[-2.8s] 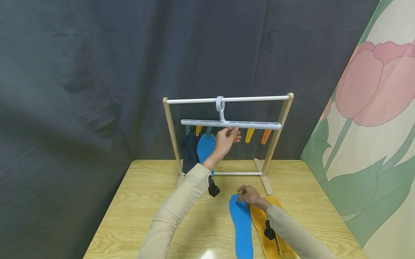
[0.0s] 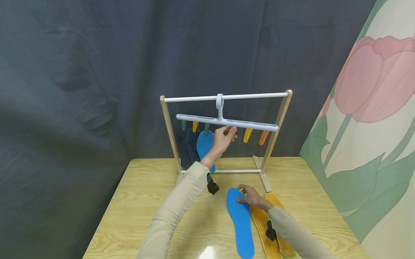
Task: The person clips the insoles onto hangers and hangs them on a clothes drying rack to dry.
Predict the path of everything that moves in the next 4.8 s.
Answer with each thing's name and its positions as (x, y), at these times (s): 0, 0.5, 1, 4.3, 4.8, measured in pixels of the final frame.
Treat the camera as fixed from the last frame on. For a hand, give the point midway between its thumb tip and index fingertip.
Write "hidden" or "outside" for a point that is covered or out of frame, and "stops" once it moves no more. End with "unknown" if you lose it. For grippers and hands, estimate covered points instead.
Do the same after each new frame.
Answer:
blue insole: (242, 223) (241, 220) (241, 217) (233, 180) (232, 175)
right hand: (241, 195) (242, 194) (241, 194) (240, 163) (239, 159)

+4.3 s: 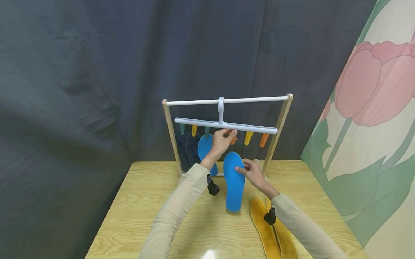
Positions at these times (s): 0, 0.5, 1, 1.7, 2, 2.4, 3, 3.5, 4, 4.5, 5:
blue insole: (234, 182) (233, 178) (233, 176) (233, 175) (233, 175) (232, 174) (231, 171) stops
right hand: (241, 165) (240, 161) (240, 159) (240, 159) (239, 159) (239, 158) (240, 154) (240, 155) (241, 157) (242, 158) (242, 160)

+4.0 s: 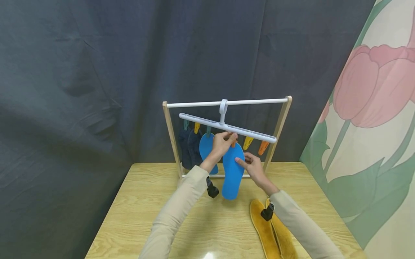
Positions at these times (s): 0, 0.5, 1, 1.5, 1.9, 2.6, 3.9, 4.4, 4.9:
left hand: (241, 135) (243, 136) (242, 136) (242, 135) (239, 136) (239, 139) (250, 141) (253, 140) (254, 140)
right hand: (241, 158) (243, 159) (242, 161) (243, 162) (243, 163) (243, 164) (245, 172) (247, 177) (248, 188)

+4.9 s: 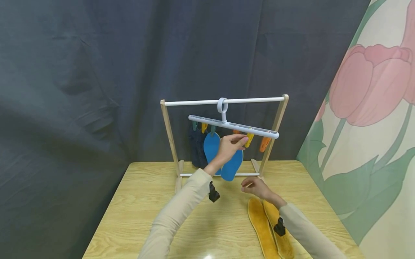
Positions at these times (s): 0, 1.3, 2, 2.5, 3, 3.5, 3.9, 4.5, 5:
yellow fleece insole: (263, 229) (263, 229) (262, 228) (262, 228) (261, 228) (261, 227) (260, 227) (259, 226) (256, 223)
right hand: (246, 186) (254, 207) (255, 211) (256, 209) (254, 206) (254, 204) (252, 203) (251, 201) (249, 200)

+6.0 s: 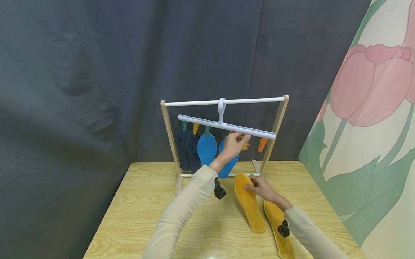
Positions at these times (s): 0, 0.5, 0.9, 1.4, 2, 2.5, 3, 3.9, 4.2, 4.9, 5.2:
yellow fleece insole: (250, 203) (248, 196) (246, 189) (245, 183) (243, 180) (241, 179) (239, 178) (237, 178) stops
right hand: (248, 185) (248, 178) (249, 172) (250, 166) (249, 163) (249, 161) (248, 160) (245, 160) (245, 160) (244, 162) (244, 164)

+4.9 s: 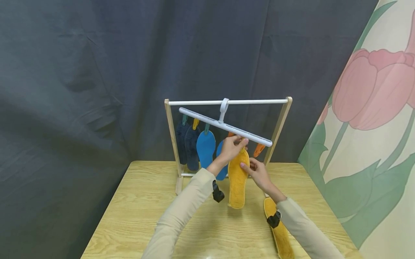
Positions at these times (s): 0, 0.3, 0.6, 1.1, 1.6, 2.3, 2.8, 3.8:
yellow fleece insole: (238, 178) (237, 178) (237, 177) (239, 176) (239, 175) (237, 171) (240, 170) (241, 169)
right hand: (246, 163) (245, 165) (246, 166) (248, 167) (249, 172) (252, 181) (253, 184) (261, 192)

